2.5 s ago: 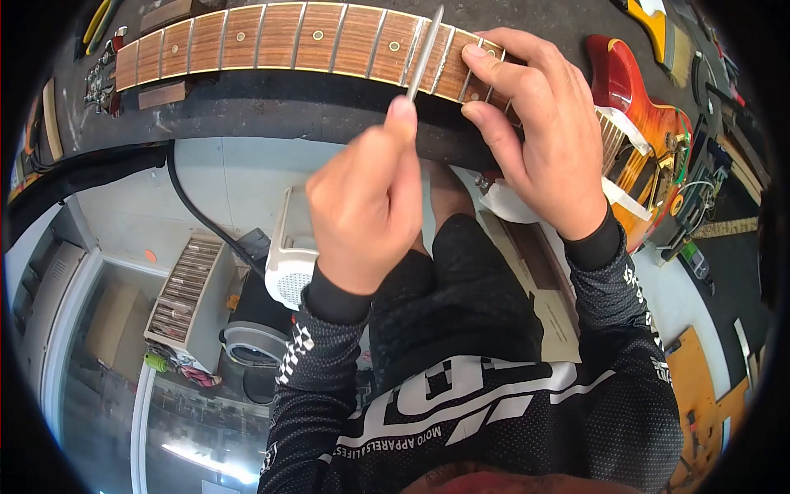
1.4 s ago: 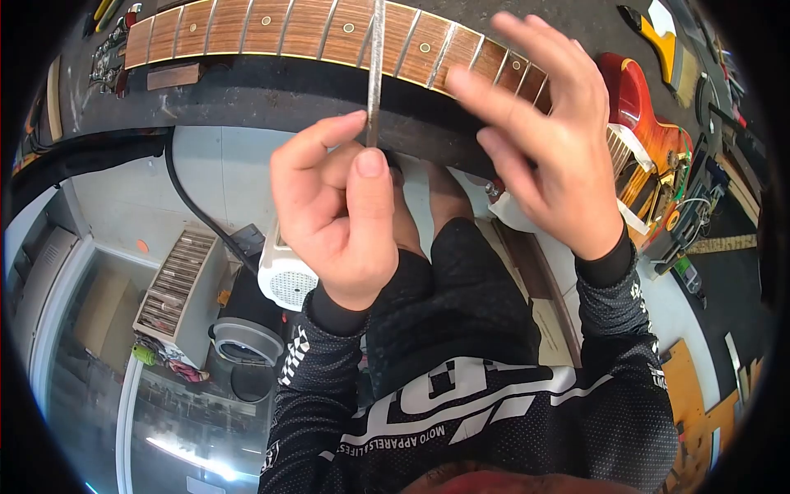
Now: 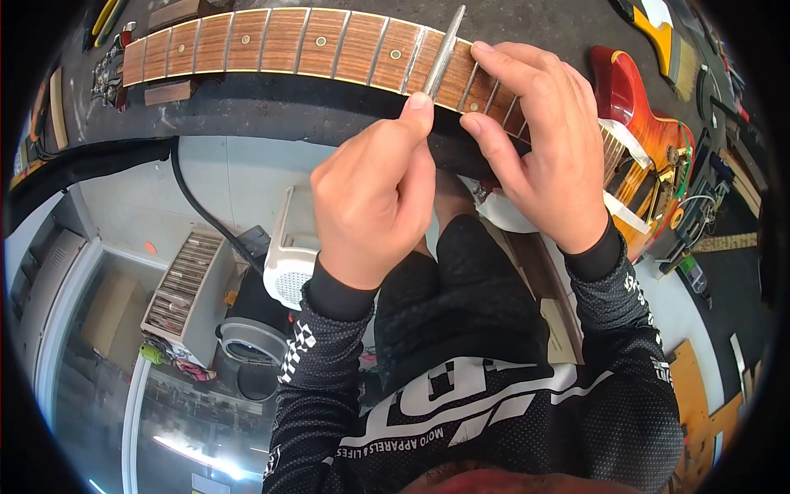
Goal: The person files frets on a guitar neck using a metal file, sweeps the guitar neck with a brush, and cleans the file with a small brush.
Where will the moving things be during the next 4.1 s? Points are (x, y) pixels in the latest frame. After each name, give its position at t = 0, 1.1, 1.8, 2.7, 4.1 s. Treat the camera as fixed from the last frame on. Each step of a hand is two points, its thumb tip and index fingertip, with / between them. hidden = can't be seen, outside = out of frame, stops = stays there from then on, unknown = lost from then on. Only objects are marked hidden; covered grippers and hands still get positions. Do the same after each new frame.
slim metal fret file: (442, 57) (519, 104) (432, 113) (451, 60) (446, 74)
left hand: (405, 151)/(425, 102) (459, 173)/(476, 126) (406, 191)/(421, 146) (427, 153)/(444, 107) (418, 166)/(435, 119)
right hand: (477, 120)/(478, 51) (540, 86)/(534, 85) (489, 124)/(492, 53) (486, 123)/(491, 55) (483, 121)/(489, 53)

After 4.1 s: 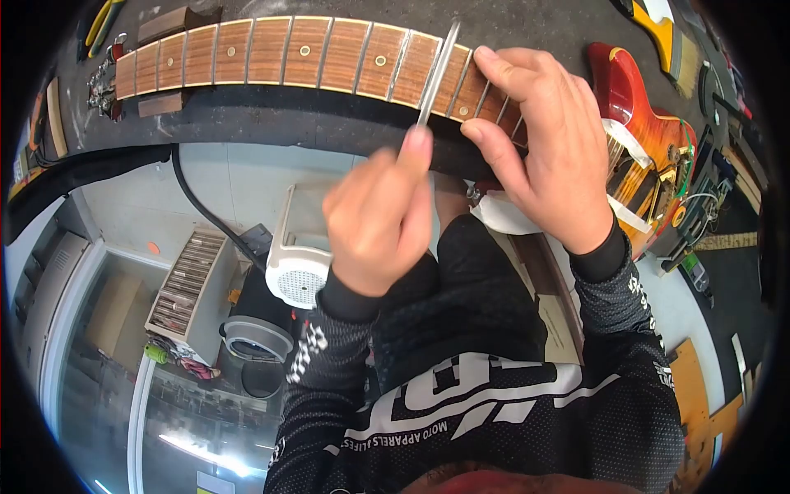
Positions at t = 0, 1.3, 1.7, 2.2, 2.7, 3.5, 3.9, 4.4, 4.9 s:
slim metal fret file: (436, 77) (435, 77) (421, 120) (440, 58) (424, 112) (438, 69) (445, 44) (414, 143) (446, 45)
left hand: (410, 171)/(424, 125) (411, 163)/(425, 121) (398, 193)/(417, 152) (415, 156)/(434, 110) (404, 193)/(420, 156) (417, 160)/(434, 119) (416, 146)/(435, 102) (395, 210)/(408, 172) (415, 154)/(433, 110)

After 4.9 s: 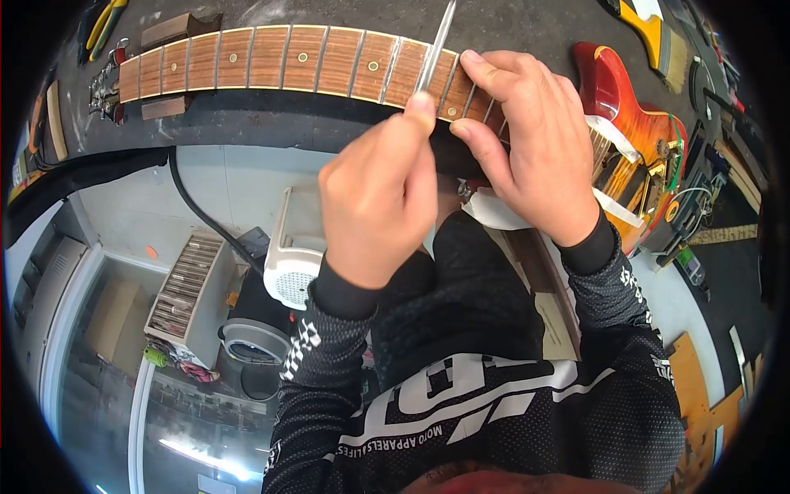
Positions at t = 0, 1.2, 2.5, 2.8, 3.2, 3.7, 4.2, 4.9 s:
slim metal fret file: (434, 49) (406, 144) (433, 59) (433, 57) (424, 94) (304, 289) (313, 383) (279, 443)
yellow-handled paintbrush: (650, 35) (650, 35) (650, 35) (650, 35) (650, 35) (650, 35) (618, 14) (351, 334)
left hand: (407, 153)/(423, 111) (390, 200)/(404, 161) (407, 161)/(421, 109) (408, 156)/(425, 104) (398, 184)/(410, 147) (326, 333)/(304, 316) (323, 407)/(326, 397) (300, 459)/(303, 449)
right hand: (460, 126)/(465, 58) (462, 123)/(467, 59) (465, 124)/(466, 58) (464, 124)/(466, 59) (461, 124)/(466, 61) (625, 26)/(623, 4) (646, 26)/(641, 8) (355, 396)/(350, 363)

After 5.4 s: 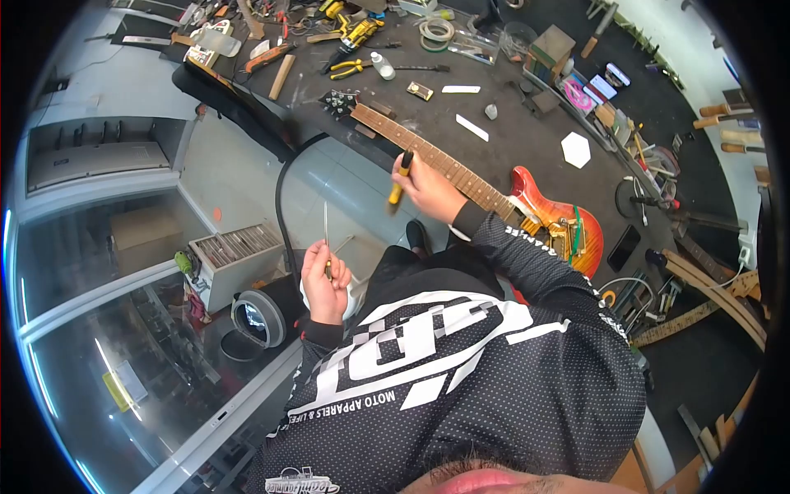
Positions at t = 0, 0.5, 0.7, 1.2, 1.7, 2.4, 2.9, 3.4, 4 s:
slim metal fret file: (326, 230) (309, 160) (295, 122) (281, 103) (302, 120) (375, 166) (376, 190) (364, 196) (375, 208)
yellow-handled paintbrush: (397, 190) (417, 104) (464, 110) (470, 121) stops
small black wire brush: (422, 68) (422, 68) (422, 68) (427, 69) (462, 81) (438, 214) (375, 207) (393, 204) (410, 192)
left hand: (321, 246)/(327, 243) (298, 176)/(304, 171) (282, 139)/(290, 132) (267, 117)/(275, 112) (287, 136)/(297, 129) (355, 182)/(368, 179) (356, 204)/(366, 202) (344, 212)/(354, 211) (354, 216)/(364, 215)
right hand: (399, 179)/(402, 163) (405, 108)/(409, 98) (443, 107)/(447, 102) (436, 77)/(437, 67) (449, 83)/(456, 81) (432, 220)/(425, 222) (384, 217)/(388, 229) (400, 206)/(408, 225) (421, 194)/(432, 215)

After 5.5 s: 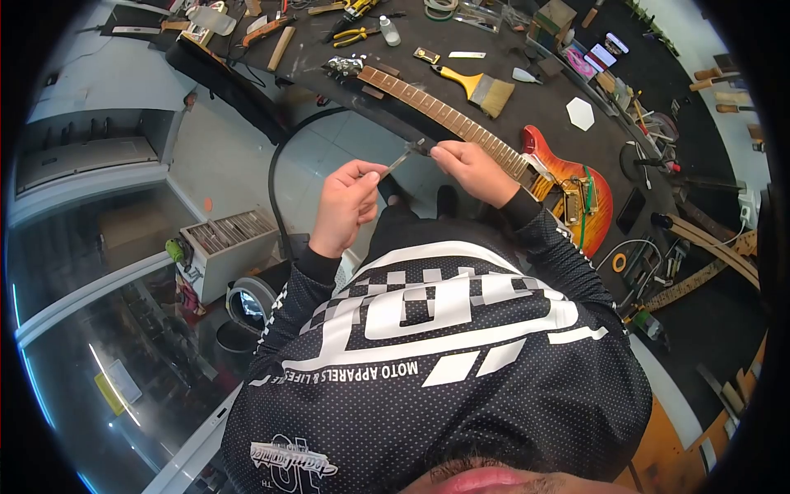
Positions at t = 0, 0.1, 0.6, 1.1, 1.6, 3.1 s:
slim metal fret file: (395, 164) (391, 154) (395, 157) (400, 150) (407, 149) (397, 141)
small black wire brush: (426, 149) (432, 154) (434, 147) (419, 152) (418, 156) (407, 160)
left hand: (372, 173)/(382, 172) (365, 172)/(377, 170) (371, 172)/(382, 169) (374, 166)/(386, 164) (380, 165)/(390, 164) (368, 159)/(380, 156)
right hand: (438, 152)/(451, 171) (439, 153)/(453, 170) (442, 147)/(456, 170) (431, 156)/(447, 174) (428, 160)/(439, 182) (418, 161)/(431, 180)

